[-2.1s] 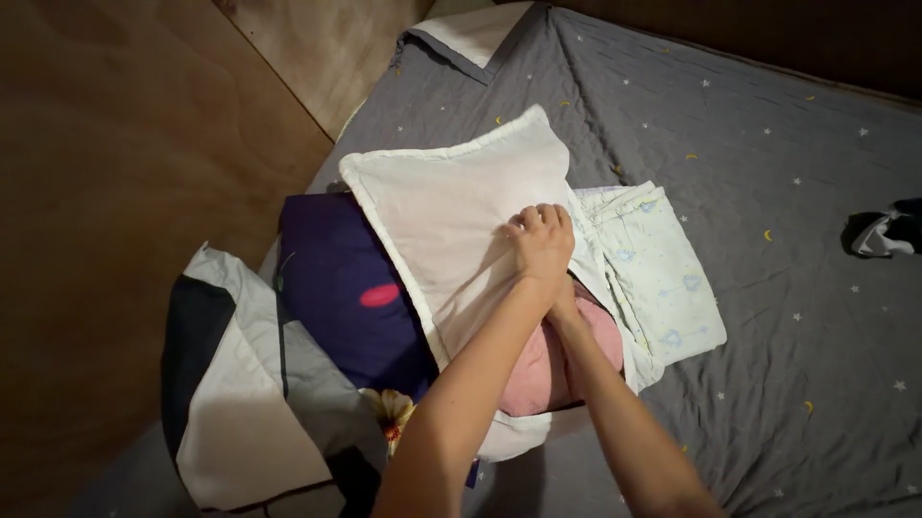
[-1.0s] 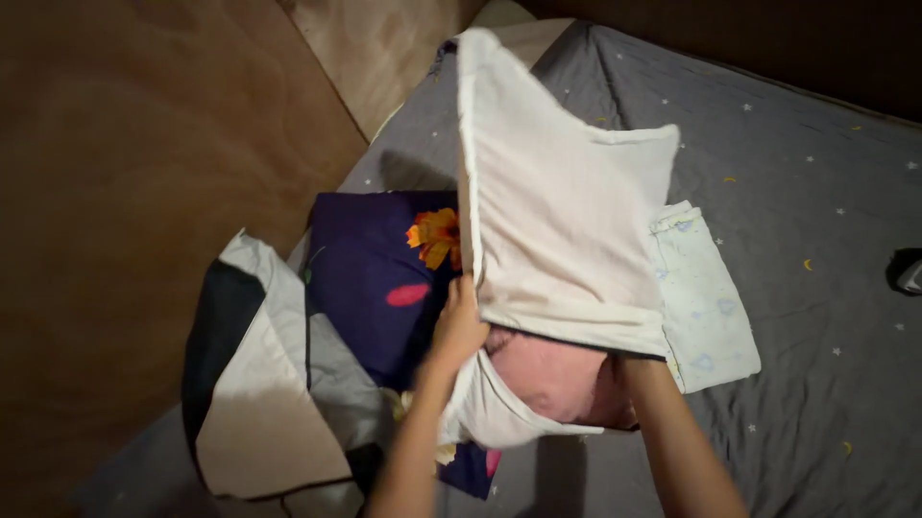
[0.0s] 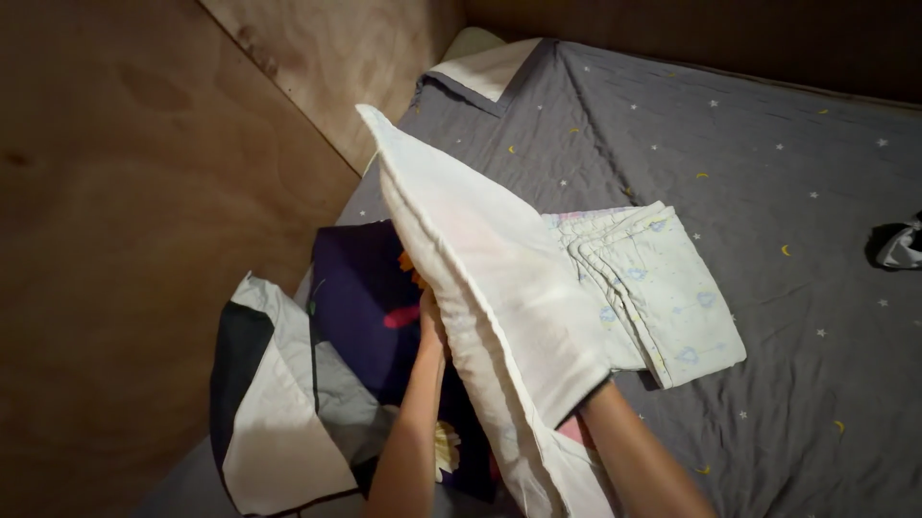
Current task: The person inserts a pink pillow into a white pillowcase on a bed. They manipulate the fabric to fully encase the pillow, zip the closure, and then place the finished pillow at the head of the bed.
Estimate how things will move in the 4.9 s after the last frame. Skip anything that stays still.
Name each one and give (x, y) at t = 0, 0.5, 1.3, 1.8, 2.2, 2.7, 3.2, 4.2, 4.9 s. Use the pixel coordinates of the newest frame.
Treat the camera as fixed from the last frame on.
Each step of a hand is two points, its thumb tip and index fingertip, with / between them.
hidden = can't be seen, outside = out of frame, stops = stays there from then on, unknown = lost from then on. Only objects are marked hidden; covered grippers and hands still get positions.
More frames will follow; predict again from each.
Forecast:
white zippered pillowcase: (497, 295) (465, 281) (499, 294) (525, 286) (510, 292) (518, 305) (502, 282) (612, 356) outside
pink pillow: (572, 429) (543, 429) (580, 384) (576, 366) (570, 381) (577, 410) (557, 403) outside outside
left hand: (451, 279)/(452, 269) (450, 324)/(451, 317) (606, 433)/(599, 407) (615, 430)/(601, 419) (538, 412)/(499, 401) (510, 458)/(500, 429) (539, 441)/(536, 400) (763, 453)/(733, 427) (735, 503)/(723, 473)
right hand: (521, 317)/(518, 311) (499, 326)/(495, 318) (687, 405)/(688, 396) (695, 374)/(699, 386) (628, 372)/(639, 365) (650, 343)/(656, 337) (643, 357)/(638, 344) (748, 378)/(710, 377) (699, 397)/(665, 409)

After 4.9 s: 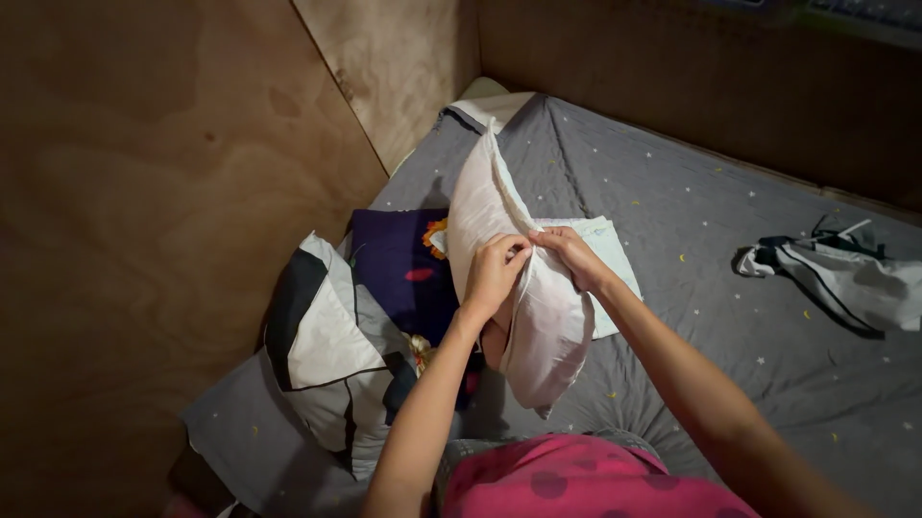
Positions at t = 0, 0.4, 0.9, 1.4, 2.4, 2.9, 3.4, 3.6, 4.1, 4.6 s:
white zippered pillowcase: (530, 295) (514, 280) (516, 277) (526, 259) (525, 229) (499, 256) (500, 257) (494, 258) (495, 257) (495, 273)
pink pillow: (493, 342) (485, 334) (475, 322) (492, 302) (566, 192) (515, 164) (506, 162) (502, 161) (492, 159) (496, 181)
left hand: (530, 250)/(528, 241) (504, 246)/(503, 232) (481, 198)/(476, 199) (478, 193)/(481, 181) (487, 185)/(468, 159) (462, 195)/(460, 201) (458, 196)/(446, 188) (462, 192)/(435, 169) (455, 192)/(453, 188) (454, 236)/(444, 224)
right hand: (534, 235)/(525, 245) (511, 216)/(503, 229) (490, 169)/(491, 184) (501, 141)/(503, 154) (534, 126)/(520, 111) (511, 196)/(508, 193) (477, 170)/(479, 174) (471, 166)/(474, 170) (474, 197)/(476, 193) (484, 229)/(486, 233)

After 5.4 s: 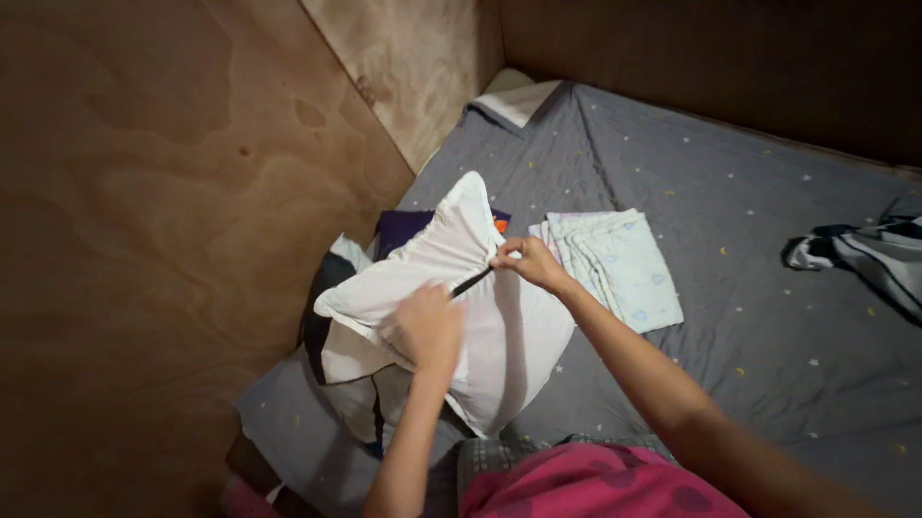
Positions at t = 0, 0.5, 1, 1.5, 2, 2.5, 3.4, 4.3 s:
white zippered pillowcase: (473, 309) (480, 303) (545, 286) (784, 58) (646, 95) (612, 123) (584, 132) (555, 91)
left hand: (458, 311)/(441, 306) (491, 325)/(489, 325) (602, 230)/(601, 210) (680, 7)/(672, 7) (533, 91)/(532, 96) (531, 94)/(527, 103) (529, 64)/(519, 66) (548, 70)/(545, 52)
right hand: (497, 264)/(501, 263) (528, 266)/(530, 263) (618, 286)/(624, 236) (826, 36)/(839, 8) (633, 63)/(642, 44) (576, 135)/(568, 117) (661, 130)/(666, 151) (559, 69)/(574, 53)

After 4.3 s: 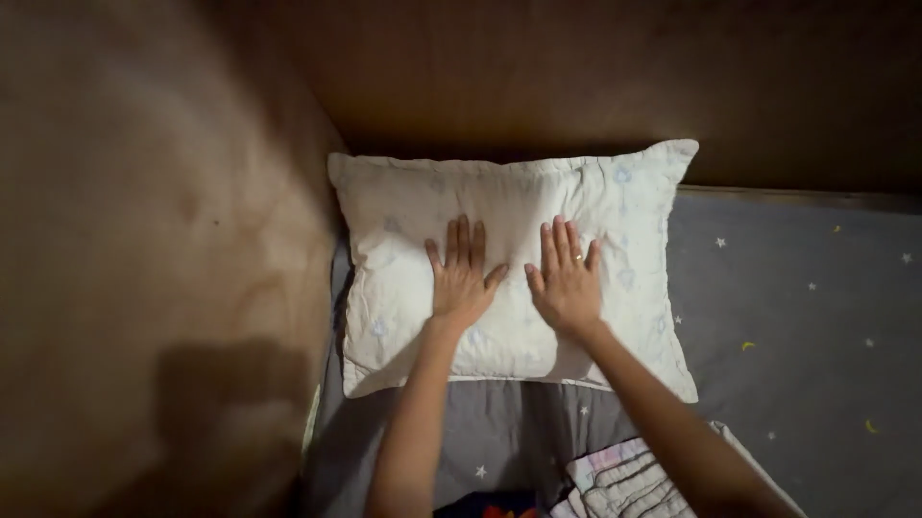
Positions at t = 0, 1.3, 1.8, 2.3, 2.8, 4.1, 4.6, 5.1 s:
white zippered pillowcase: (511, 270) (510, 275) (513, 293) (546, 309) stops
white pillowcase with pale blue print: (648, 486) (648, 486) (648, 486) (648, 486) (648, 486) outside outside hidden
left hand: (503, 267)/(478, 224) (388, 266)/(356, 272) (452, 274)/(410, 251) (718, 428)/(717, 337) (721, 432)/(743, 346) outside unknown
right hand: (529, 265)/(548, 224) (622, 274)/(646, 279) (577, 297)/(597, 263) (730, 427)/(770, 362) (743, 413)/(779, 363) outside unknown

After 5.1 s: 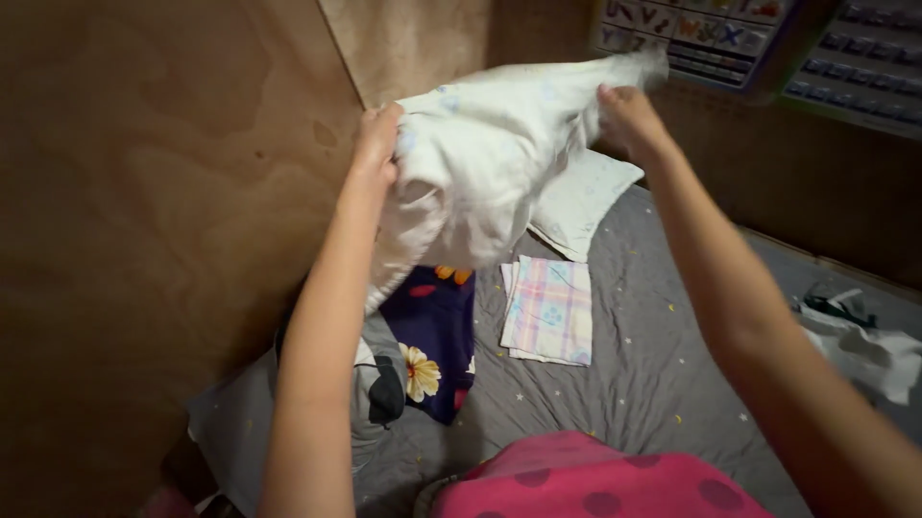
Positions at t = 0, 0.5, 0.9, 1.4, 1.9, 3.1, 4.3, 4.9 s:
white pillowcase with pale blue print: (483, 165) (470, 221) (482, 235) (451, 255) (475, 353) (433, 382) stops
grey, black and white geometric pillow: (367, 377) (367, 377) (367, 377) (367, 377) (292, 367) (441, 331) (488, 242) (485, 265)
left hand: (402, 108)/(405, 108) (429, 142)/(421, 117) (402, 171)/(399, 155) (371, 283)/(351, 268) (342, 387)/(333, 376) (410, 218)/(406, 244) (420, 236)/(408, 224) (417, 244)/(410, 231)
right hand: (596, 85)/(601, 92) (509, 139)/(498, 144) (487, 137)/(482, 149) (435, 204)/(439, 199) (494, 338)/(500, 326) (481, 188)/(478, 164) (581, 160)/(584, 162) (565, 205)/(561, 197)

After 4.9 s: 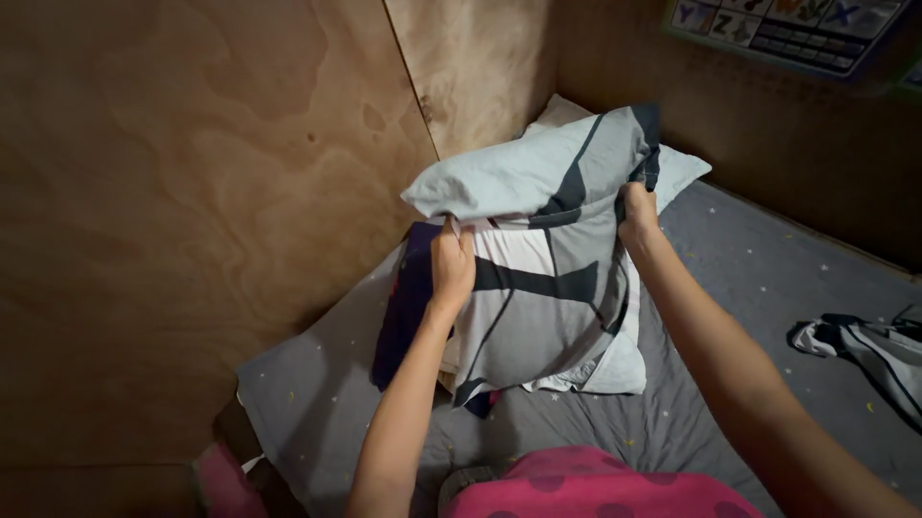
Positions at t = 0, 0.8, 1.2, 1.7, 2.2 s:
grey, black and white geometric pillow: (540, 252) (529, 308) (545, 313) stops
left hand: (468, 227)/(461, 214) (522, 257)/(508, 233) (522, 250)/(526, 237) (550, 248)/(539, 248) (540, 246)/(530, 250)
right hand: (620, 190)/(616, 182) (535, 243)/(529, 250) (549, 250)/(557, 242) (574, 244)/(577, 261) (565, 252)/(562, 266)

